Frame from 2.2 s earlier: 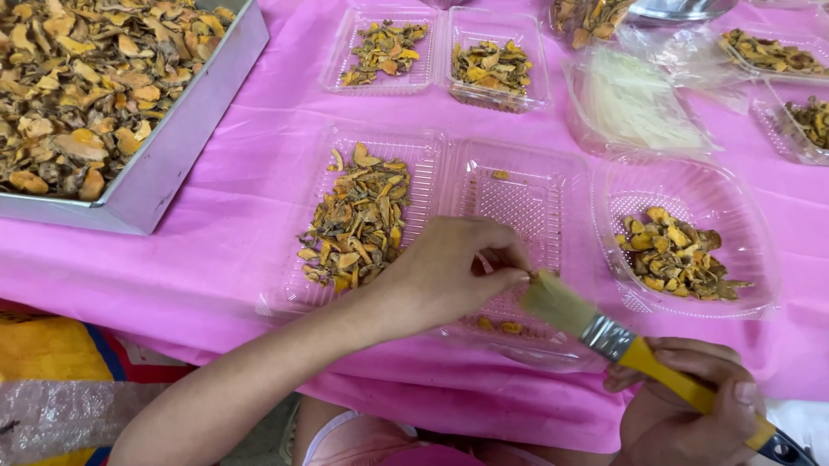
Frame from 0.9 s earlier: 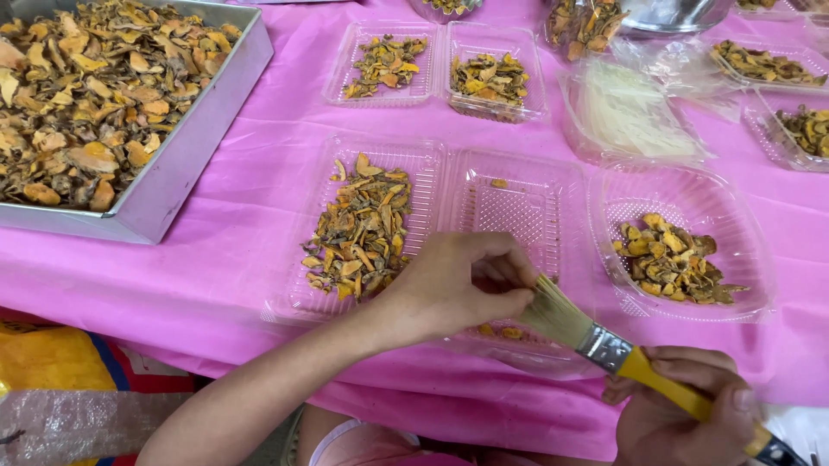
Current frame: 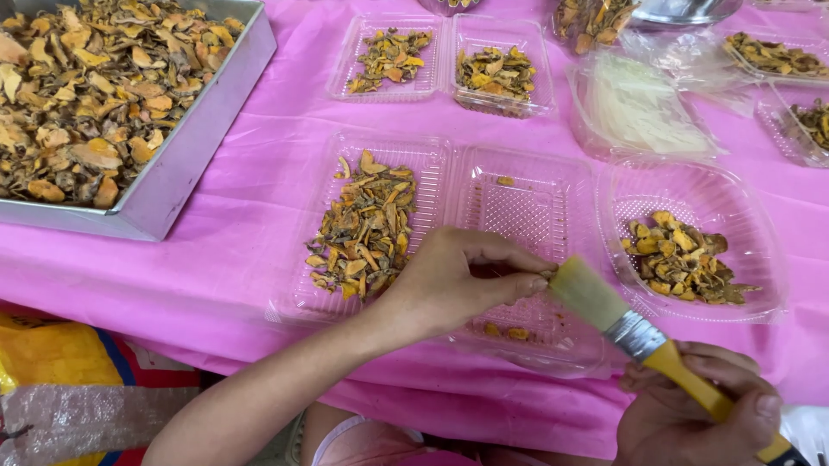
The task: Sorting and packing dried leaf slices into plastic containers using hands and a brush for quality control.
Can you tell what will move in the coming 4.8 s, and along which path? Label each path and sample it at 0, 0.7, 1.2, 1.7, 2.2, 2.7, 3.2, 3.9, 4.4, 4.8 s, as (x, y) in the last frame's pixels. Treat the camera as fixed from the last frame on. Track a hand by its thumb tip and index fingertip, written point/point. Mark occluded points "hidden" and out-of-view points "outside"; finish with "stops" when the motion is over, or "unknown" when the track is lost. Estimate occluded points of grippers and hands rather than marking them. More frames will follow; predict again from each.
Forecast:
yellow-handled paintbrush: (663, 359) (661, 381) (710, 375) (702, 373) (691, 376) (690, 374) (659, 378) (661, 374) (664, 372) (658, 373)
small dried yellow-brown slice: (518, 334) (518, 334) (518, 334) (510, 335) (502, 336) (492, 331) (541, 294) (542, 286) stops
left hand: (538, 286)/(551, 269) (721, 221)/(737, 217) (483, 330)/(538, 363) (491, 342)/(496, 357) (503, 327)/(507, 334) (477, 328)/(492, 346) (523, 299)/(532, 301) (524, 290)/(548, 277) (533, 289)/(545, 281) (532, 291)/(554, 286)
right hand: (763, 405)/(694, 369) (783, 413)/(688, 392) (807, 401)/(743, 388) (817, 409)/(738, 389) (818, 410)/(731, 395) (813, 411)/(730, 394) (782, 414)/(693, 388) (772, 431)/(685, 378) (784, 416)/(700, 384) (783, 405)/(696, 388)

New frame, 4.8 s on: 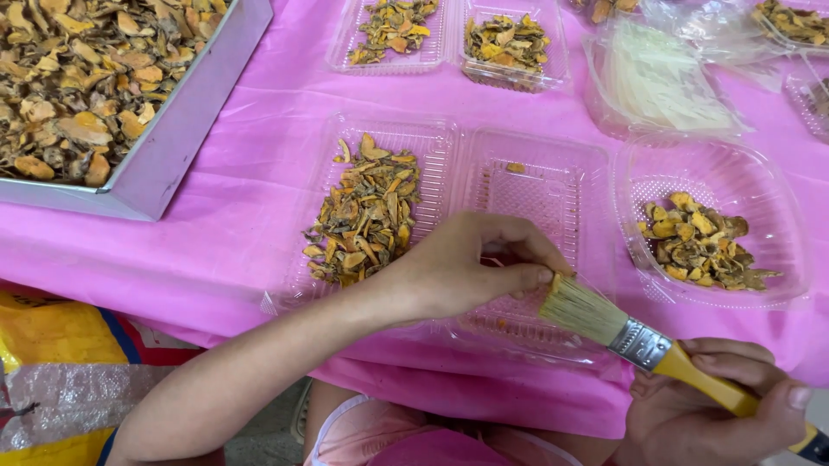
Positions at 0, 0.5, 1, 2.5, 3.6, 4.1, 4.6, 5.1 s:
yellow-handled paintbrush: (672, 361) (661, 360) (652, 373) (678, 368) (675, 364) (699, 357) (685, 360) (679, 362)
left hand: (544, 275)/(567, 270) (542, 277)/(561, 263) (556, 287)/(568, 271) (552, 297)/(561, 281) (748, 190)/(773, 206) (473, 282)/(480, 283) (446, 276)/(477, 285) (463, 257)/(483, 268)
right hand: (807, 398)/(712, 376) (792, 403)/(698, 370) (786, 399)/(698, 389) (798, 393)/(716, 383) (797, 385)/(702, 374) (817, 377)/(727, 365) (804, 379)/(721, 372) (798, 374)/(711, 370)

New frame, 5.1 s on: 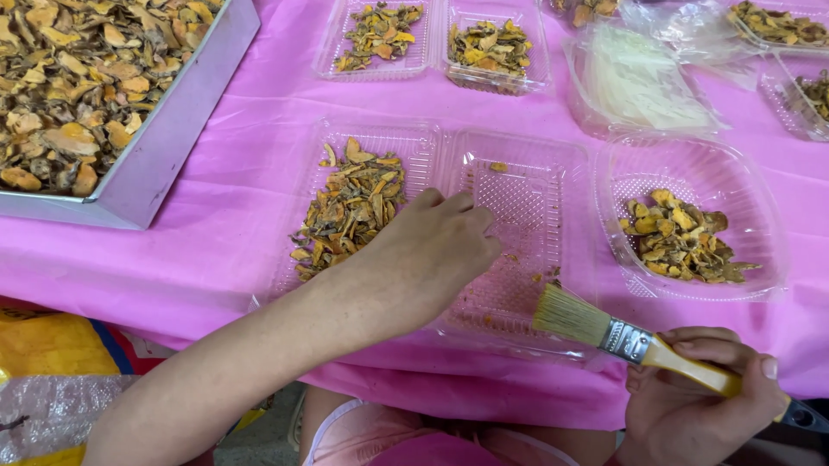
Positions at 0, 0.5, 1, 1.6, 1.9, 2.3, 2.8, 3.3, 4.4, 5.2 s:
yellow-handled paintbrush: (659, 355) (657, 353) (661, 348) (669, 345) (677, 342) (663, 352) (680, 348) (685, 355) (652, 380) (759, 396)
small dried yellow-brown slice: hidden hidden (545, 278) (547, 282) (549, 281) (558, 267) (567, 271) (575, 268) (565, 274) hidden
left hand: (448, 258)/(468, 269) (462, 274)/(476, 263) (534, 280)/(545, 274) (539, 289)/(549, 273) (538, 285)/(550, 275) (547, 277)/(559, 264) (553, 272)/(565, 261) (562, 270)/(573, 262) (553, 267)/(564, 270) (688, 216)/(675, 244)
right hand: (771, 362)/(690, 361) (766, 361)/(690, 360) (768, 368)/(699, 360) (774, 369)/(701, 356) (775, 373)/(711, 354) (782, 379)/(706, 353) (778, 375)/(710, 362) (790, 395)/(719, 376) (787, 415)/(706, 394) outside/(806, 412)

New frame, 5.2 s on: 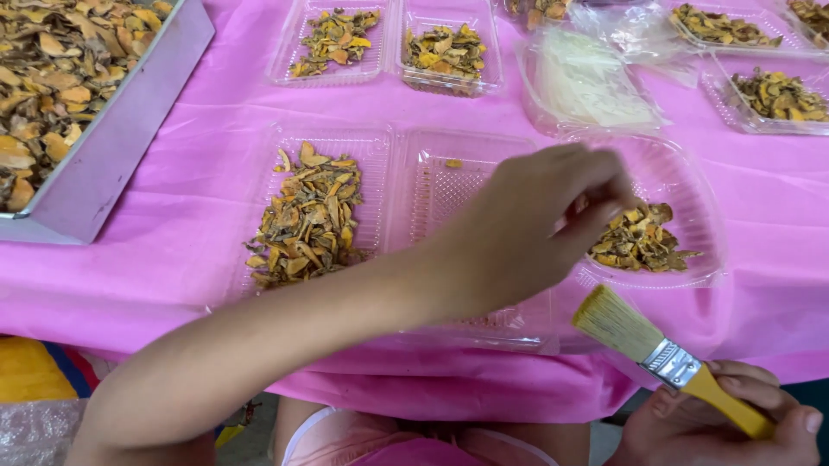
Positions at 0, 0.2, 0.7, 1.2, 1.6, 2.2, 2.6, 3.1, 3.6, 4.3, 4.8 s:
yellow-handled paintbrush: (700, 382) (685, 369) (610, 324) (550, 304) (544, 260) (516, 209) stops
left hand: (610, 213)/(601, 240) (498, 352)/(481, 313) (420, 327)/(413, 304) (374, 311)/(400, 289) (394, 323)/(404, 308) (419, 337)/(402, 323) (414, 336)/(400, 328) (413, 331)/(397, 320) (412, 334)/(401, 320) (413, 330)/(410, 310) (405, 344)/(407, 336)
right hand: (807, 425)/(739, 394) (792, 407)/(722, 383) (677, 403)/(645, 343) (561, 351)/(568, 324) (535, 306)/(535, 283) (511, 356)/(545, 320) (507, 325)/(578, 278) (497, 321)/(572, 234) (511, 315)/(577, 214) (546, 323)/(578, 219) (581, 119)/(607, 72)

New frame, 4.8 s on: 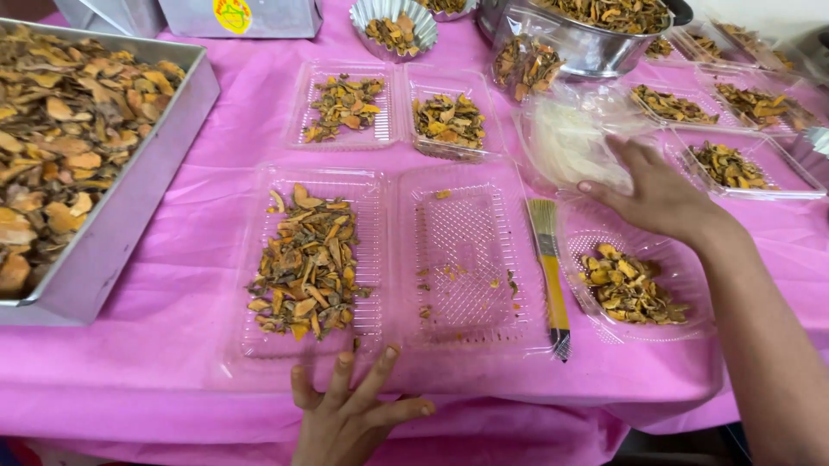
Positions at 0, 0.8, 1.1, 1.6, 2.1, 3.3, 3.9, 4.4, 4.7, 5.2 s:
clear plastic bag: (622, 123) (677, 136) (614, 327) (478, 402) (511, 416) (518, 424) (520, 421) (529, 420) stops
left hand: (421, 405)/(434, 400) (420, 394)/(434, 383) (445, 440)/(428, 393) (470, 406)/(378, 365) (464, 424)/(534, 383) (473, 425)/(526, 362) (484, 428)/(540, 367) (474, 441)/(541, 369) (480, 422)/(528, 361) (494, 431)/(537, 369)
right hand: (585, 187)/(598, 145) (756, 157)/(738, 146) (673, 380)/(678, 365) (511, 451)/(521, 448) (494, 454)/(486, 443) (534, 407)/(547, 405) (543, 412)/(555, 396) (543, 420)/(556, 400) (544, 427)/(561, 406) (545, 419)/(558, 402)

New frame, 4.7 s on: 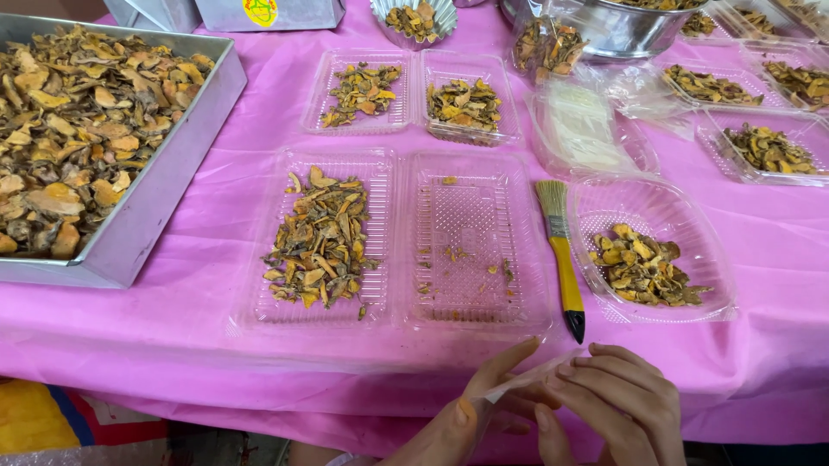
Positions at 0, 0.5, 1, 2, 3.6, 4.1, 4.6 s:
clear plastic bag: (528, 386) (525, 388) (527, 404) (525, 417) (592, 433) (625, 415) (636, 383)
left hand: (474, 391)/(534, 342) (488, 401)/(541, 348) (481, 437)/(542, 359) (520, 440)/(532, 359) outside/(564, 381) (540, 457)/(557, 355) (518, 397)/(497, 342)
right hand: (541, 402)/(558, 381) (541, 394)/(555, 376) (542, 406)/(548, 399) (577, 411)/(572, 381) (614, 403)/(605, 375) (726, 427)/(679, 406) (725, 407)/(654, 362)

